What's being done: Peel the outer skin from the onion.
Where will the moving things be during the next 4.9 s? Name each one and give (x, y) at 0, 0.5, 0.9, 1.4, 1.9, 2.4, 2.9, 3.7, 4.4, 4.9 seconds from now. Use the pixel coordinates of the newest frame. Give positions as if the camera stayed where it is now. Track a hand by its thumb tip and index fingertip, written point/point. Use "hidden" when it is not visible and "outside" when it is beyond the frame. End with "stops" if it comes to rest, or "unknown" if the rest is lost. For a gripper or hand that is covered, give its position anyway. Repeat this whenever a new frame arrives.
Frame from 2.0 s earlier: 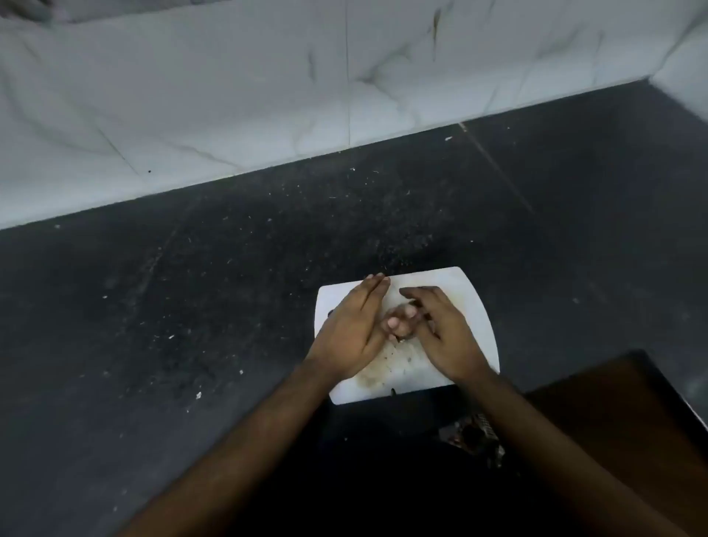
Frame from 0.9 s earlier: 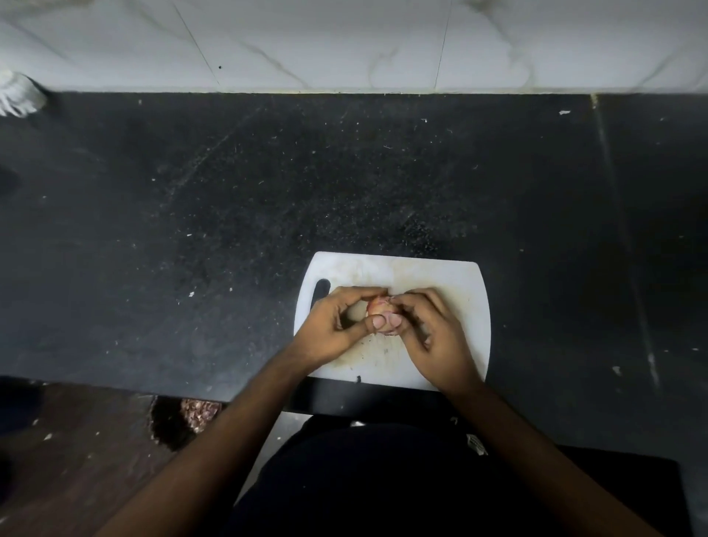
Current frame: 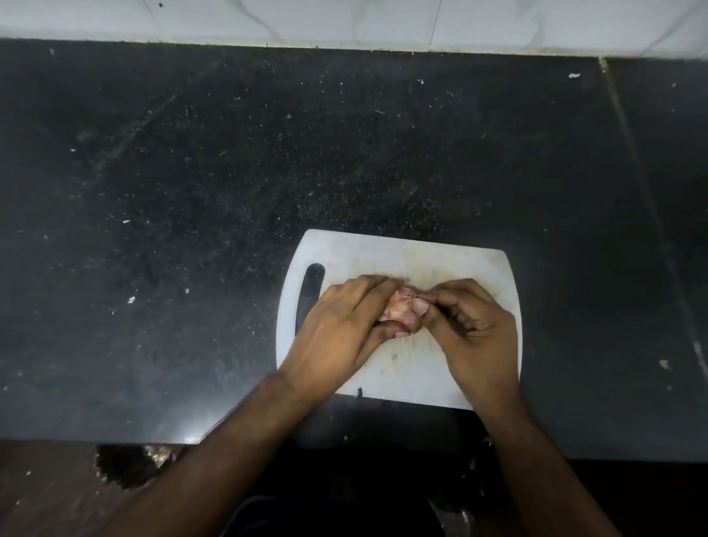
small red onion: (403, 310) (399, 314) (389, 331) (383, 353) (380, 345) (370, 327) (381, 354) (379, 355) (379, 367) (382, 359)
left hand: (401, 321)/(390, 282) (401, 327)/(398, 279) (376, 335)/(381, 298) (373, 347)/(390, 307) (379, 354)/(389, 308) (374, 348)/(366, 312) (366, 354)/(384, 325) (387, 368)/(379, 340) (384, 375)/(381, 345) (397, 379)/(373, 353)
right hand: (418, 306)/(416, 300) (428, 313)/(418, 313) (440, 334)/(428, 341) (386, 372)/(391, 347) (402, 356)/(407, 372) (420, 347)/(395, 334) (396, 355)/(399, 348) (400, 352)/(398, 352) (392, 365)/(392, 370) (419, 351)/(412, 363)

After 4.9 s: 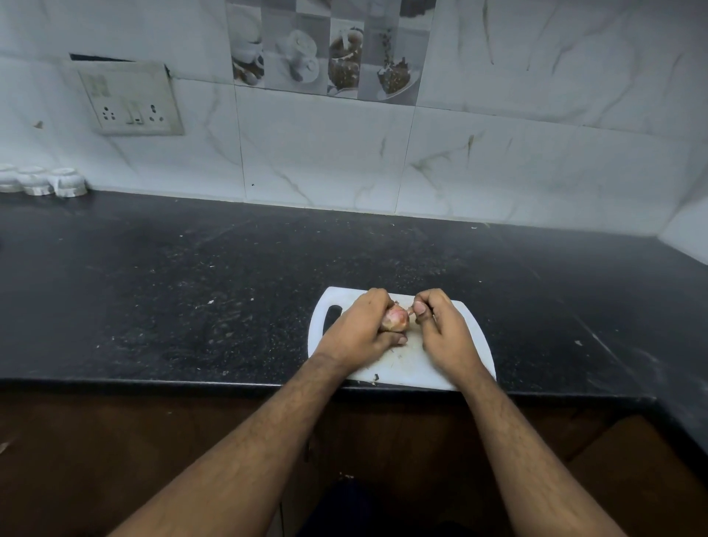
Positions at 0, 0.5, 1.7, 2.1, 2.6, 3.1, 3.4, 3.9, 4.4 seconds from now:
left hand: (406, 337)/(390, 312) (397, 328)/(384, 301) (389, 334)/(392, 297) (391, 330)/(390, 299) (394, 332)/(391, 301) (397, 329)/(392, 300) (400, 330)/(395, 302) (389, 323)/(388, 297) (393, 325)/(395, 297)
right hand: (419, 303)/(415, 312) (405, 307)/(401, 293) (405, 314)/(406, 313) (414, 306)/(411, 310) (403, 317)/(404, 315) (402, 313)/(399, 302) (407, 312)/(410, 315) (422, 314)/(409, 296) (403, 319)/(402, 299)

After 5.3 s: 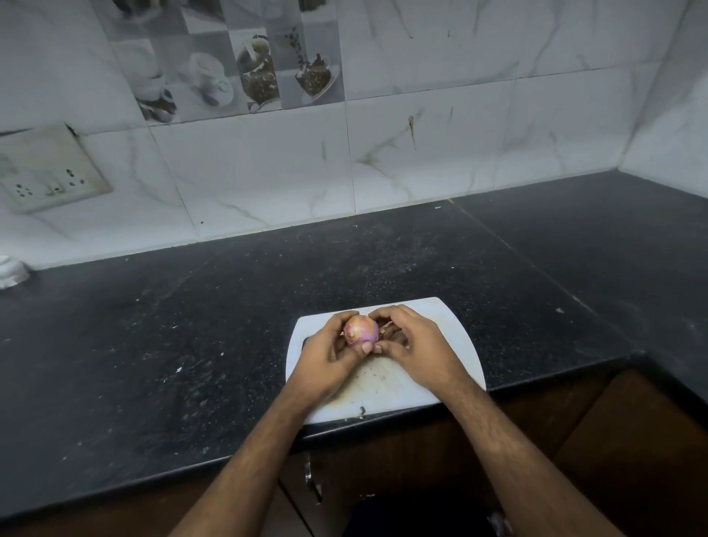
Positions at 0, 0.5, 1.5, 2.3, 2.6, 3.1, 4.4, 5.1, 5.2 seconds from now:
small red onion: (361, 331) (361, 330) (367, 342) (364, 343) (364, 345) (362, 343) (365, 340) (359, 335) (357, 335)
left hand: (375, 343)/(360, 315) (377, 349)/(361, 310) (383, 360)/(371, 325) (384, 362)/(359, 334) (388, 366)/(357, 339) (380, 357)/(350, 342) (380, 357)/(369, 327) (382, 362)/(353, 329) (382, 363)/(349, 331)
right hand: (374, 346)/(370, 319) (370, 338)/(371, 318) (381, 330)/(378, 329) (377, 330)/(372, 328) (375, 333)/(377, 337) (378, 338)/(381, 341) (379, 337)/(375, 334) (393, 332)/(389, 341) (392, 341)/(380, 330)

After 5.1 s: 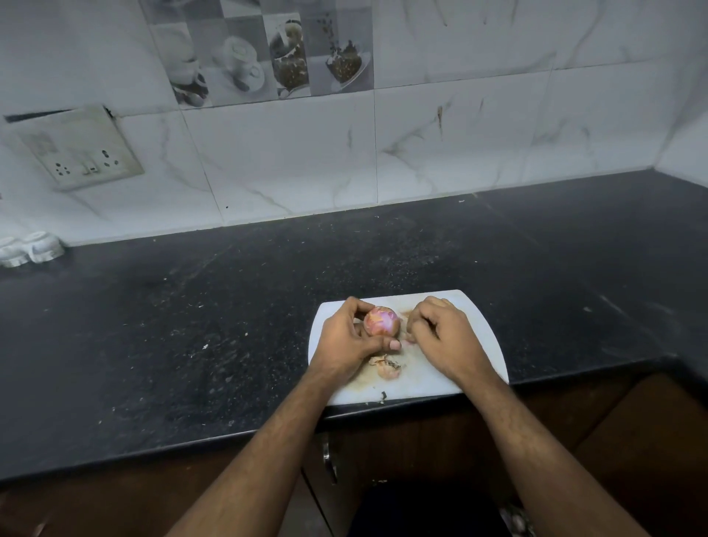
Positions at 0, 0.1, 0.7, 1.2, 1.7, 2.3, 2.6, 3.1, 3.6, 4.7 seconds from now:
left hand: (404, 350)/(376, 317) (405, 351)/(372, 319) (409, 346)/(374, 322) (406, 343)/(372, 328) (410, 347)/(379, 328) (397, 332)/(383, 309) (394, 331)/(390, 306) (392, 323)/(392, 304) (389, 333)/(394, 307) (386, 321)/(381, 300)
right hand: (416, 321)/(412, 329) (414, 330)/(403, 319) (396, 320)/(390, 303) (402, 327)/(392, 315) (406, 328)/(401, 325) (411, 309)/(407, 298) (403, 313)/(395, 304) (392, 326)/(390, 313) (395, 328)/(400, 324) (407, 302)/(399, 305)

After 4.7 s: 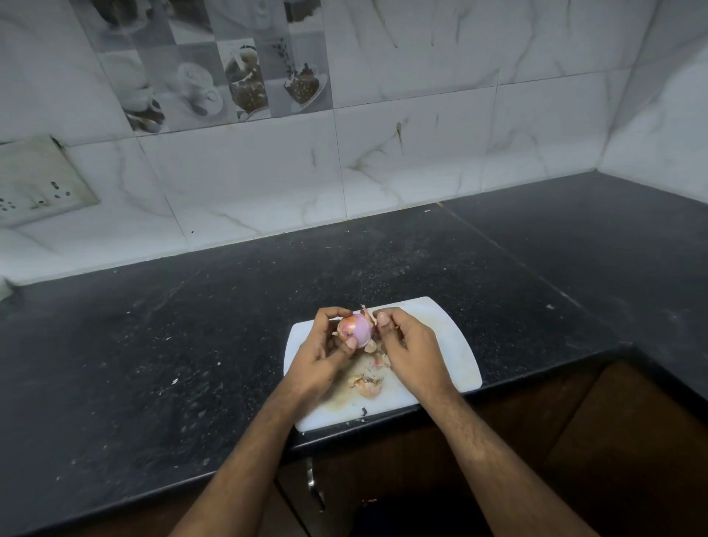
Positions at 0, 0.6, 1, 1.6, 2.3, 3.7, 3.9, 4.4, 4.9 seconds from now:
right hand: (380, 316)/(372, 319) (367, 333)/(364, 307) (361, 342)/(361, 322) (364, 343)/(362, 325) (381, 329)/(373, 321) (368, 339)/(364, 317) (367, 339)/(366, 320) (380, 333)/(376, 326) (383, 318)/(376, 329)

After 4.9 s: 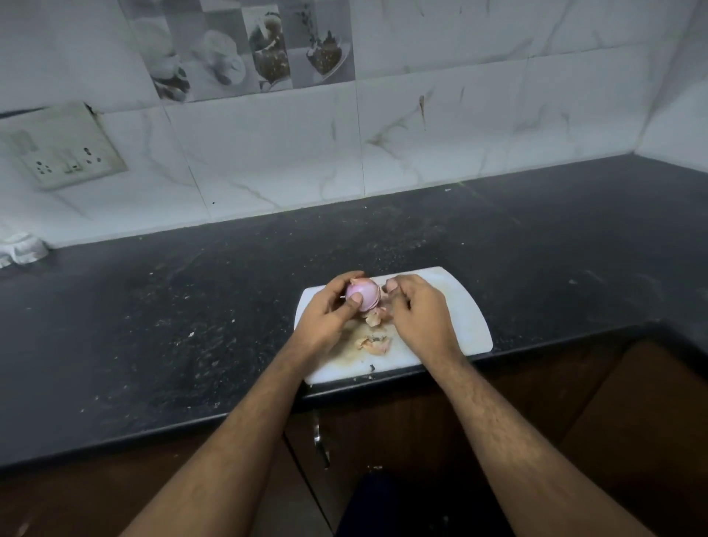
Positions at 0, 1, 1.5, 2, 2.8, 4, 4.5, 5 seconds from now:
small red onion: (363, 295) (360, 301) (362, 301) (346, 285) (358, 295) (348, 291) (362, 298) (359, 299)
left hand: (360, 295)/(362, 277) (372, 304)/(365, 288) (373, 304)/(367, 285) (356, 287)/(350, 271) (367, 299)/(363, 282) (331, 282)/(350, 277) (360, 286)/(367, 289) (367, 300)/(362, 293)
right hand: (395, 282)/(388, 293) (380, 299)/(369, 292) (385, 294)/(377, 293) (396, 296)/(382, 286) (374, 298)/(366, 288) (384, 302)/(377, 289) (369, 289)/(369, 286) (370, 293)/(365, 286)

